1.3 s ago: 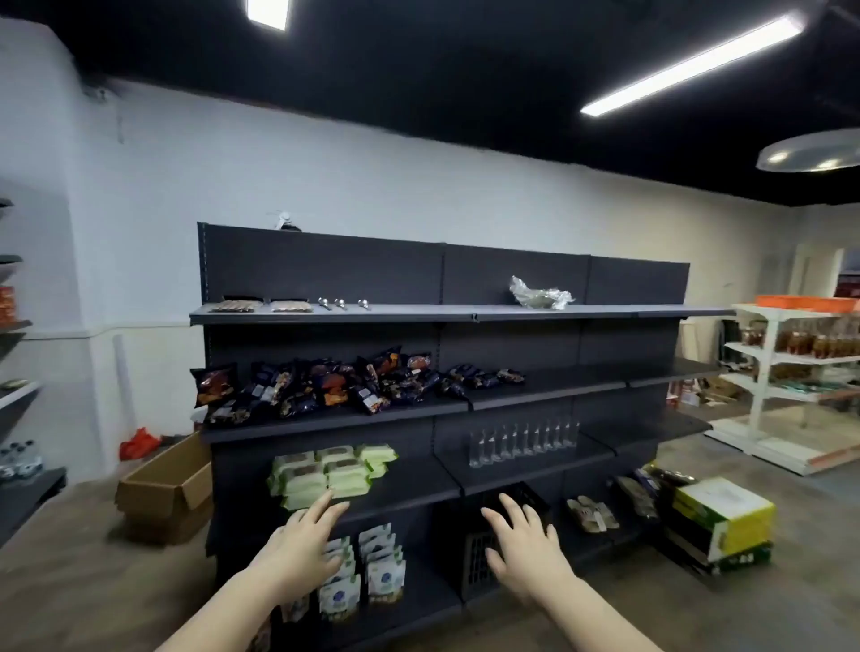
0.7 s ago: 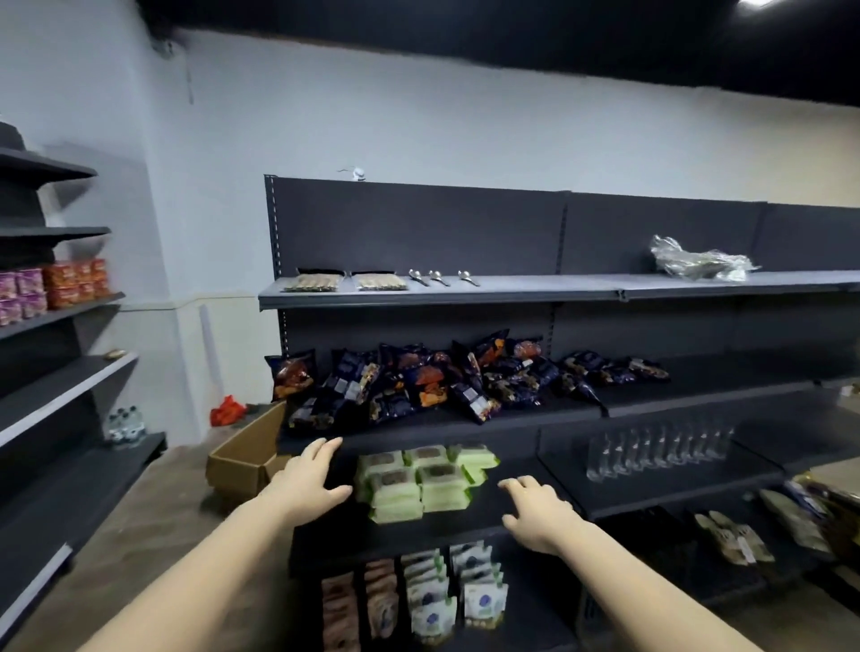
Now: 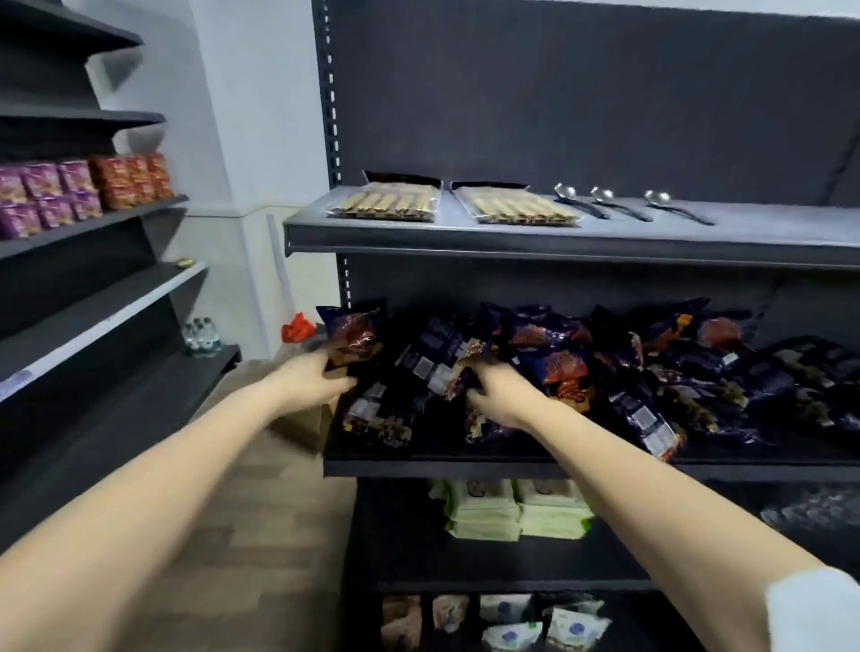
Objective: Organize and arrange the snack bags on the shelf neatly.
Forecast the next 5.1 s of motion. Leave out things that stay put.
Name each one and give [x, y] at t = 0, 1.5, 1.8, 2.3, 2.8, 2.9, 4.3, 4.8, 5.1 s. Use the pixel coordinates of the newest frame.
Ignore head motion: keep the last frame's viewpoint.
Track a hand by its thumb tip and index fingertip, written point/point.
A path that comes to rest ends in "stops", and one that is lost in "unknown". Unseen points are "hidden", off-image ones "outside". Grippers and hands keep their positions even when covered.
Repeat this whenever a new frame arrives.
dark blue chip bag: [353, 333] [372, 343] [377, 341] [372, 333] stops
dark blue chip bag: [380, 413] [380, 413] [380, 413] [380, 413] [380, 413] [374, 420] [386, 383] [378, 383] [345, 374]
left hand: [348, 381]/[341, 343] [366, 342]/[357, 329] [362, 345]/[340, 337] [349, 366]/[325, 349] [374, 393]/[371, 375] [375, 401]/[369, 382] [363, 372]/[349, 345] [371, 390]/[370, 371] [342, 388]/[343, 370]
right hand: [459, 382]/[453, 354] [381, 326]/[382, 315] [389, 341]/[388, 329] [371, 359]/[365, 343] [366, 391]/[364, 371] [380, 394]/[375, 373] [402, 385]/[409, 365] [416, 369]/[409, 377] [397, 380]/[395, 366]

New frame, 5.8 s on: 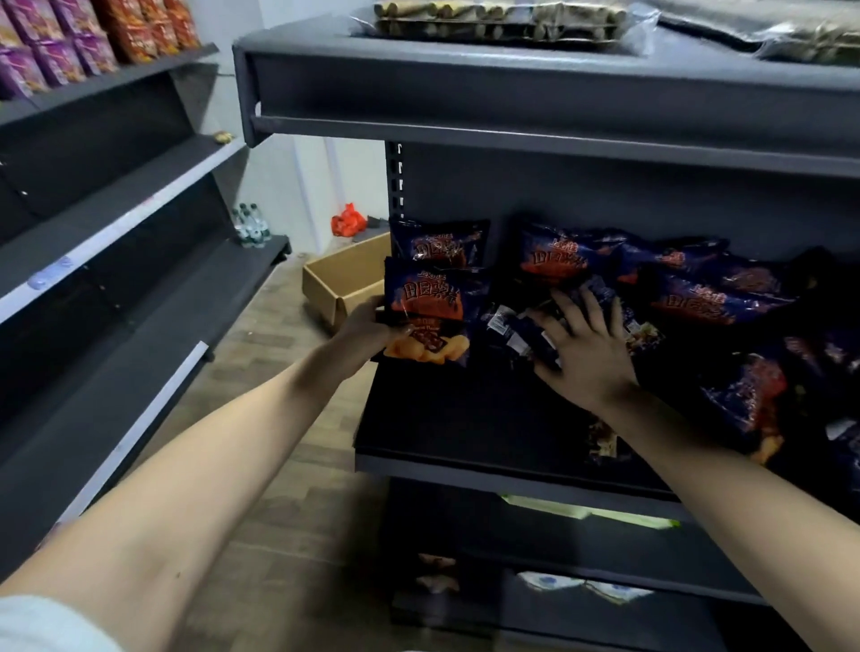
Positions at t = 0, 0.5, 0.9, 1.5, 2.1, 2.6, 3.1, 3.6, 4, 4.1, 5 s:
dark blue chip bag: [433, 313] [419, 312] [403, 316] [424, 309] [435, 301] [428, 269] stops
dark blue chip bag: hidden hidden hidden [530, 252] [547, 315] [521, 380] [524, 343] [474, 314] [462, 321] [445, 333] [429, 316]
dark blue chip bag: [571, 327] [561, 330] [594, 329] [587, 346] stops
left hand: [411, 330]/[398, 304] [398, 332]/[384, 294] [377, 333]/[368, 294] [410, 328]/[387, 293] [427, 319]/[394, 281] [520, 393]/[549, 302] [535, 323]/[523, 282] [454, 293]/[433, 299] [440, 360]/[407, 263] [443, 389]/[410, 276] [436, 360]/[389, 294]
right hand: [533, 361]/[533, 310] [510, 357]/[531, 300] [491, 345]/[506, 293] [568, 248]/[575, 230] [587, 310]/[586, 289] [551, 360]/[553, 320] [618, 333]/[622, 307] [478, 342]/[489, 328] [479, 337]/[503, 297] [461, 340]/[499, 289] [463, 378]/[467, 321]

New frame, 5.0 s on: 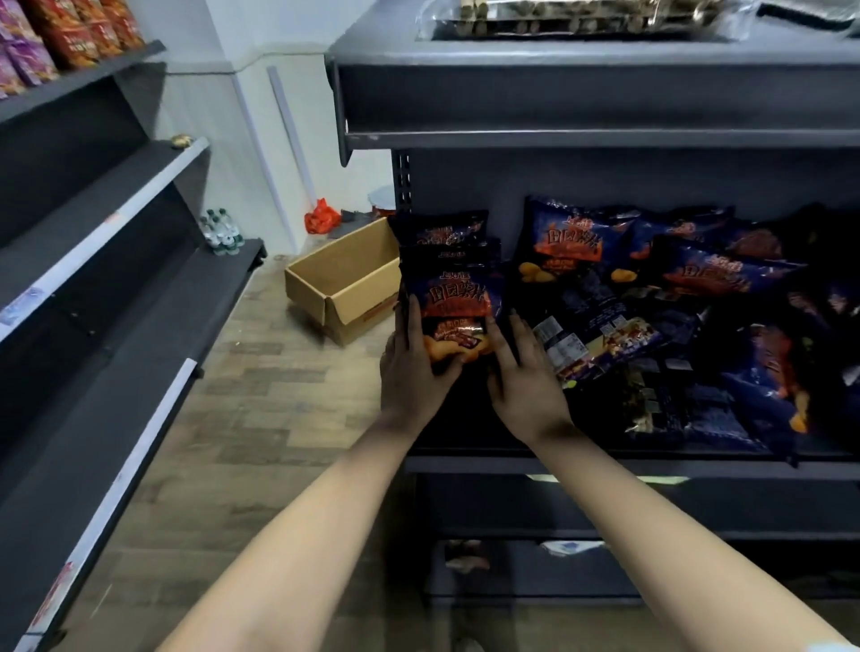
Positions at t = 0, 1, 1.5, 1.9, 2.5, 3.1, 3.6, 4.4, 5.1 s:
dark blue chip bag: outside outside outside outside outside outside outside [543, 332] [480, 384]
left hand: [466, 355]/[411, 294] [469, 361]/[403, 298] [509, 334]/[470, 276] [763, 337]/[763, 268] outside outside outside/[841, 163] [530, 351]/[497, 331] [483, 377]/[437, 324]
right hand: [494, 369]/[492, 313] [495, 372]/[496, 323] [525, 333]/[528, 283] [762, 334]/[773, 277] outside outside outside [591, 372]/[549, 360] [507, 353]/[494, 295]

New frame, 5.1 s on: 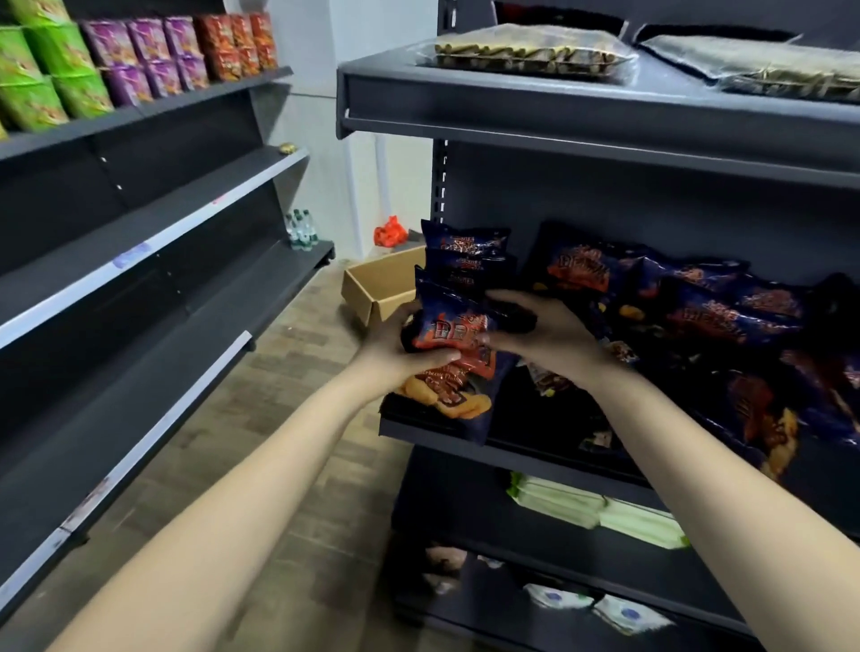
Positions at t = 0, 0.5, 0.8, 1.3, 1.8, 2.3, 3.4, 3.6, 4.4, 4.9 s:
dark blue chip bag: [454, 360] [465, 347] [461, 343] [456, 345] [453, 349] [454, 347] [445, 356] stops
dark blue chip bag: [582, 354] [582, 354] [582, 354] [582, 354] [582, 354] [582, 354] [582, 354] [582, 354] [601, 320] [621, 379]
left hand: [457, 353]/[431, 305] [461, 350]/[428, 304] [464, 362]/[421, 304] [458, 367]/[420, 311] [456, 370]/[421, 318] [446, 368]/[417, 322] [693, 412]/[660, 351] [685, 402]/[670, 349] [619, 345]/[617, 297] [673, 337]/[665, 303]
right hand: [480, 335]/[483, 288] [471, 392]/[510, 344] [463, 399]/[499, 339] [446, 410]/[471, 353] [448, 409]/[468, 353] [450, 421]/[469, 353] [684, 412]/[694, 368] [697, 406]/[704, 365] [704, 389]/[708, 357] [691, 360]/[680, 331]

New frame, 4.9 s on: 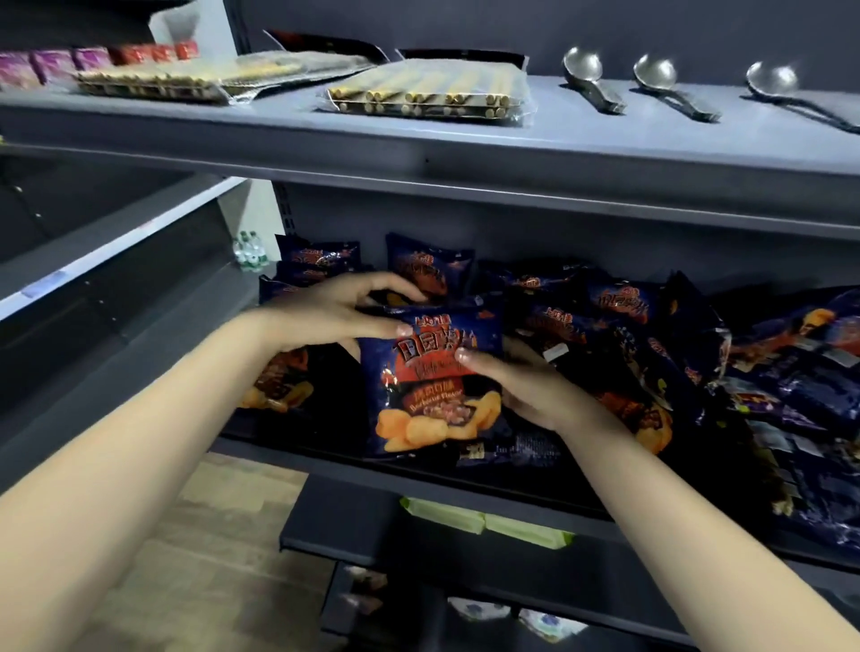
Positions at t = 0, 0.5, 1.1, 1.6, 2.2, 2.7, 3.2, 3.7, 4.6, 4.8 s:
dark blue chip bag: [433, 380] [432, 355] [416, 310] [410, 317] [405, 316] [395, 309] [393, 293] stops
dark blue chip bag: [632, 419] [632, 419] [632, 419] [632, 419] [632, 419] [632, 419] [632, 419] [630, 425] [616, 436] [610, 418]
left hand: [411, 337]/[421, 304] [377, 297]/[374, 270] [406, 417]/[404, 382] [404, 413]/[404, 374] [401, 416]/[403, 374] [397, 416]/[403, 376] [437, 397]/[448, 367] [616, 436]/[616, 358] [590, 445]/[640, 393] [577, 430]/[626, 379]
right hand: [452, 358]/[446, 331] [445, 339]/[453, 324] [419, 296]/[431, 298] [407, 306]/[462, 300] [389, 304]/[429, 299] [411, 299]/[453, 279] [521, 370]/[512, 347] [628, 478]/[678, 429] [675, 470]/[661, 424] [654, 434]/[648, 392]

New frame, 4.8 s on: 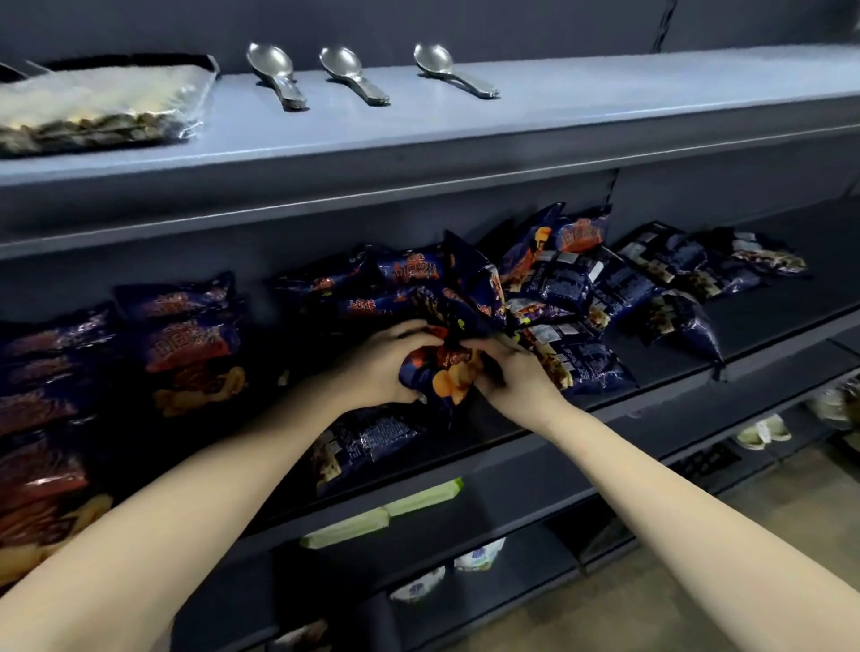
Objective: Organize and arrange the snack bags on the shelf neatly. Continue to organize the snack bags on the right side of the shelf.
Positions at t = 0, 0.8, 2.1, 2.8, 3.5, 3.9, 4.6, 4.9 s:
dark blue chip bag: [443, 372] [256, 401] [212, 389] [211, 382] [201, 373] [191, 392] stops
left hand: [417, 398]/[438, 336] [185, 440]/[168, 342] [205, 445]/[128, 390] [210, 431]/[153, 384] [195, 432]/[166, 385] [229, 425]/[222, 378] [388, 440]/[376, 387] [389, 436]/[379, 389]
right hand: [472, 373]/[456, 340] [258, 413]/[261, 372] [216, 430]/[251, 361] [211, 437]/[205, 383] [204, 431]/[212, 372] [330, 405]/[331, 333] [382, 446]/[382, 392] [379, 469]/[384, 393]

